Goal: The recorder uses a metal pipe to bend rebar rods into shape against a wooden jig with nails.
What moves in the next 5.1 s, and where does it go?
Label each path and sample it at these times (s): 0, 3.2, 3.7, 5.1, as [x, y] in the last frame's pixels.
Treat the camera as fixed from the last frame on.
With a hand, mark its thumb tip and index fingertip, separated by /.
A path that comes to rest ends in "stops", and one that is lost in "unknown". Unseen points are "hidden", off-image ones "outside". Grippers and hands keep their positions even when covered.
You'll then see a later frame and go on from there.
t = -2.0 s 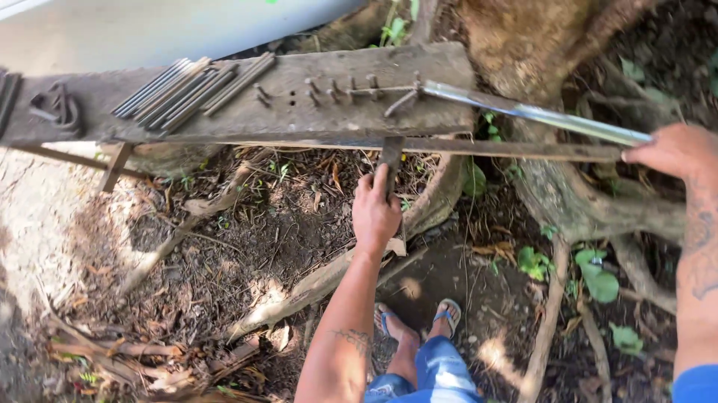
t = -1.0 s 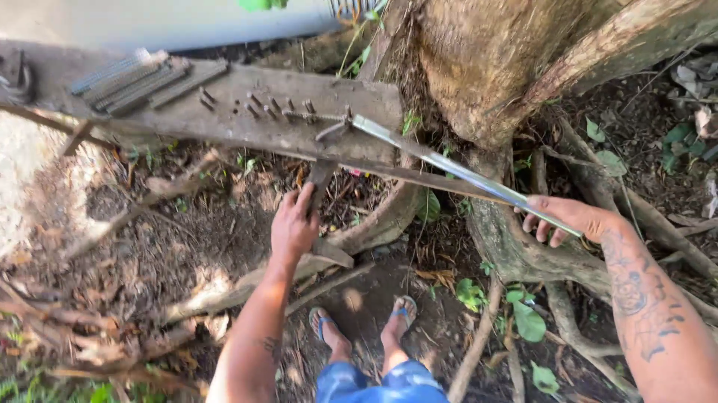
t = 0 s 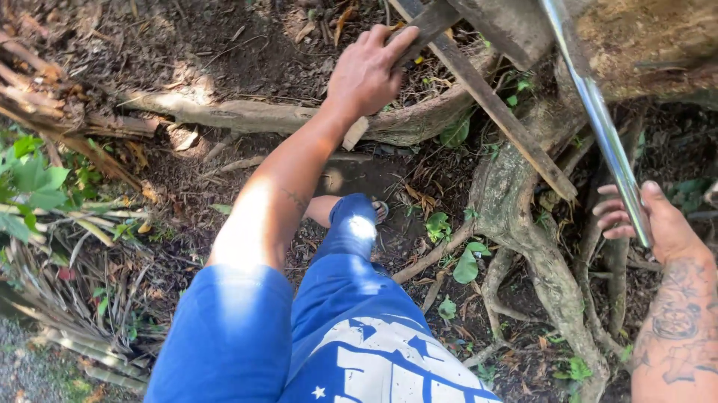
shiny metal pipe: [595, 103] hidden [645, 139] [630, 144]
left hand: [396, 67]/[413, 26] [498, 94]/[542, 72] [670, 242]/outside [576, 282]/[597, 281]

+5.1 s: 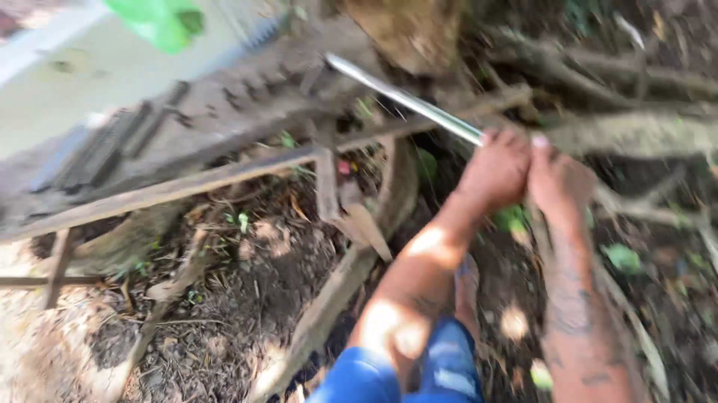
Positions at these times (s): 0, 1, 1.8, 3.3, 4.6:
shiny metal pipe: [424, 110] [443, 154] [464, 146] [413, 139] [439, 179]
rebar rod with hooked end: hidden [304, 111] [297, 98] [281, 95] [298, 77]
left hand: [528, 175]/[533, 159] [568, 193]/[571, 186] [548, 191]/[542, 185] [489, 171]/[516, 178] [472, 230]/[528, 250]
right hand: [542, 140]/[548, 173] [546, 181]/[517, 205] [548, 159]/[520, 167] [468, 197]/[481, 190] [459, 224]/[450, 226]

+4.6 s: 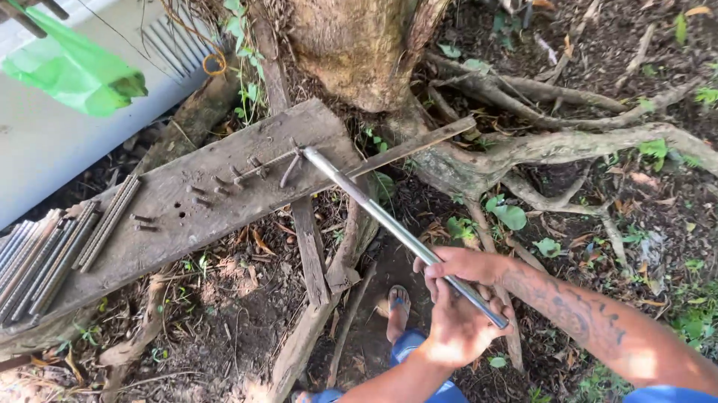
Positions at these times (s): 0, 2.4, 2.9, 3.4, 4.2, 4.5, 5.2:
shiny metal pipe: [404, 236] [233, 280] outside outside outside outside outside
left hand: [435, 277]/[483, 296] outside outside outside outside outside [13, 394]/[34, 376]
right hand: [426, 277]/[417, 276] [263, 370]/[272, 357] [180, 236]/[182, 215] [181, 245]/[177, 230] [186, 241]/[179, 226] [192, 242]/[184, 226] [215, 227]/[205, 213]

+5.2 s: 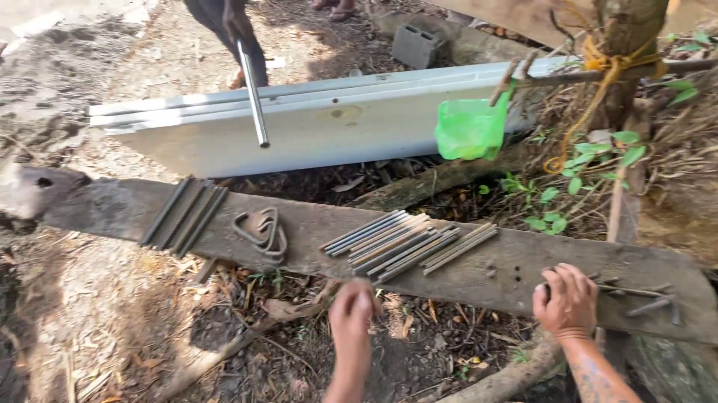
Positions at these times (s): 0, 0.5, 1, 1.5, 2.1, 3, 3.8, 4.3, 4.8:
bent rebar stirrup: [247, 228] [247, 228] [247, 228] [247, 228] [238, 208] [232, 193] [217, 179] [227, 191] [235, 192]
left hand: [368, 295]/[373, 291] [326, 398]/[330, 392] outside [325, 359]/[327, 351] [244, 221]/[232, 221] [229, 232]/[233, 244] [241, 224]/[236, 227] [243, 218]/[230, 191] [240, 203]/[236, 200]
right hand: [541, 286]/[546, 271] [540, 280]/[546, 272] [540, 279]/[546, 266] [539, 282]/[545, 269] [536, 269]/[542, 266] [535, 262]/[540, 270] [550, 250]/[550, 249] [549, 250]/[548, 252] [547, 253]/[547, 255]

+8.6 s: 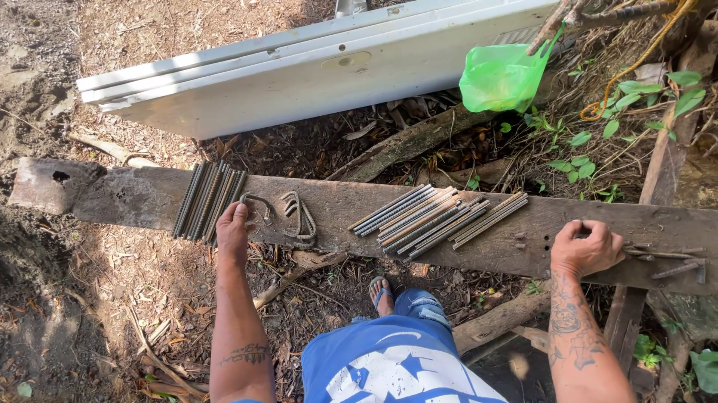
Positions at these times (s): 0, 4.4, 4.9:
bent rebar stirrup: [257, 206] [287, 221] [290, 224]
left hand: [242, 204]/[252, 203] [278, 228]/[267, 207] [287, 236]/[271, 211]

